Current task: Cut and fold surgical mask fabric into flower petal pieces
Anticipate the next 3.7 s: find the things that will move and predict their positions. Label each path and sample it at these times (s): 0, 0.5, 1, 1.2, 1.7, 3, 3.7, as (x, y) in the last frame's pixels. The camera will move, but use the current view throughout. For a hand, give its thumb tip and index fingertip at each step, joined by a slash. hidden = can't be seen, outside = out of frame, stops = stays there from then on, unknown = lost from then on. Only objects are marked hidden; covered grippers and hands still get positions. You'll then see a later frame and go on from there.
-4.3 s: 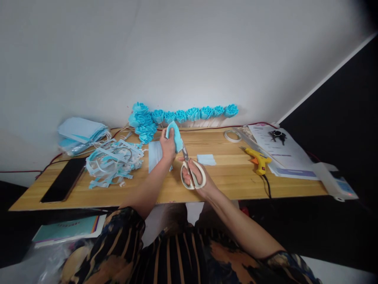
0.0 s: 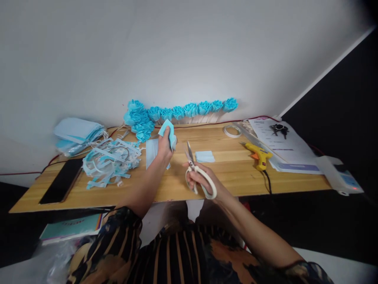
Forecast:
white-handled scissors: (196, 172) (195, 145) (199, 148) (196, 152) (198, 151) (186, 168) (192, 165)
folded bright blue mask fabric: (169, 133) (175, 135) (175, 136) (174, 135) (177, 136) hidden (174, 134)
right hand: (188, 170)/(183, 165) (182, 151)/(187, 139) (185, 151)/(191, 141) (183, 152)/(188, 145) (184, 150)/(190, 140) (181, 161)/(173, 164) (184, 157)/(178, 160)

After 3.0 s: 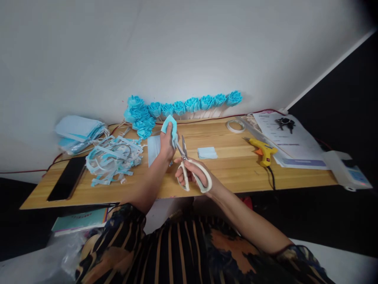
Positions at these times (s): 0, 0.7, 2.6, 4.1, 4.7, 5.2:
white-handled scissors: (188, 166) (195, 163) (193, 158) (191, 163) (195, 160) (198, 158)
right hand: (183, 159)/(175, 161) (186, 156)/(180, 157) (186, 155)/(180, 153) (186, 155)/(178, 153) (199, 149)/(181, 153) (200, 149)/(183, 154)

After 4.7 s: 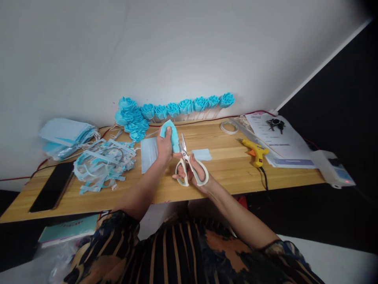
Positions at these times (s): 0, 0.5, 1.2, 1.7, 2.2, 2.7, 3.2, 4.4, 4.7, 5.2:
white-handled scissors: (188, 163) (191, 161) (192, 164) (191, 162) (191, 161) (192, 158) (200, 157) (204, 157) (203, 155) (202, 152)
folded bright blue mask fabric: (171, 135) (171, 136) (167, 134) (170, 134) (170, 135) (172, 135) (177, 135) (182, 139) (180, 138) (179, 136)
left hand: (170, 124)/(170, 127) (170, 125)/(169, 127) (166, 124)/(166, 127) (169, 126)/(169, 128) (168, 125)/(168, 126) (170, 126)/(171, 128) (183, 133)/(178, 133) (190, 141)/(184, 134) (189, 140)/(182, 139) (188, 138)/(179, 137)
right hand: (192, 153)/(175, 156) (193, 152)/(177, 157) (194, 155)/(177, 160) (193, 153)/(178, 159) (192, 152)/(178, 157) (193, 149)/(179, 154) (199, 151)/(186, 152) (205, 150)/(190, 148) (205, 149)/(188, 146) (205, 147)/(188, 140)

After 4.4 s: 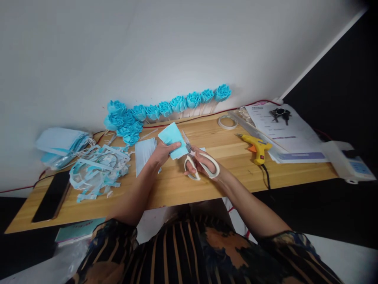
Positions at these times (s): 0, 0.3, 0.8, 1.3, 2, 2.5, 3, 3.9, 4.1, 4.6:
white-handled scissors: (196, 159) (194, 158) (194, 154) (194, 157) (192, 158) (192, 157) (192, 155) (188, 147) (189, 148) (191, 149)
folded bright blue mask fabric: (173, 140) (171, 140) (170, 138) (170, 140) (170, 140) (170, 140) (169, 141) (162, 136) stops
left hand: (181, 143)/(177, 135) (179, 142)/(173, 140) (178, 140)/(170, 139) (178, 142)/(175, 135) (169, 136)/(170, 136) (173, 136)/(169, 136) (172, 135)/(170, 133) (164, 131)/(163, 132) stops
right hand: (195, 152)/(182, 150) (195, 152)/(180, 148) (194, 149)/(180, 141) (196, 155)/(181, 142) (187, 158)/(179, 143) (194, 155)/(178, 147) (195, 151)/(179, 149) (187, 141)/(177, 148) (189, 142)/(181, 148) (189, 144)/(175, 148)

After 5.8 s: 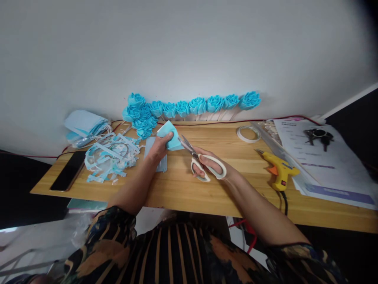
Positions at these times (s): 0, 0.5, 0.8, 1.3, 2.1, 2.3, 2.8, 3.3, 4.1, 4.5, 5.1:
folded bright blue mask fabric: (170, 136) (170, 137) (169, 136) (171, 136) (173, 137) (174, 138) (176, 139) (176, 137) (182, 142) stops
left hand: (173, 132)/(172, 132) (171, 131)/(170, 131) (170, 130)/(169, 129) (172, 131)/(171, 131) (176, 133)/(175, 131) (176, 134)/(176, 132) (179, 135)/(178, 135) (180, 135)/(180, 134) (187, 141)/(186, 141) stops
right hand: (199, 157)/(183, 148) (199, 154)/(184, 147) (199, 155)/(184, 147) (200, 155)/(184, 147) (199, 153)/(185, 149) (199, 154)/(185, 149) (199, 153)/(185, 145) (201, 151)/(185, 146) (203, 150)/(185, 143) (204, 150)/(188, 139) (202, 151)/(188, 138)

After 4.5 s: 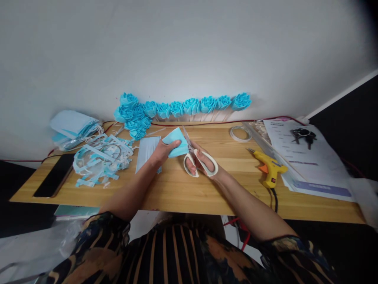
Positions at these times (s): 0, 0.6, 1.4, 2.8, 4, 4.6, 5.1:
white-handled scissors: (196, 156) (196, 156) (195, 156) (195, 156) (194, 155) (210, 140) (219, 147)
left hand: (181, 141)/(179, 141) (180, 141)/(179, 140) (178, 137)/(177, 140) (180, 140)/(178, 144) (185, 146)/(179, 151) (178, 139)/(175, 142) (180, 139)/(179, 136)
right hand: (198, 150)/(182, 139) (196, 151)/(182, 138) (194, 151)/(181, 142) (194, 152)/(183, 137) (198, 150)/(182, 142) (201, 139)/(203, 124) (211, 142)/(215, 129)

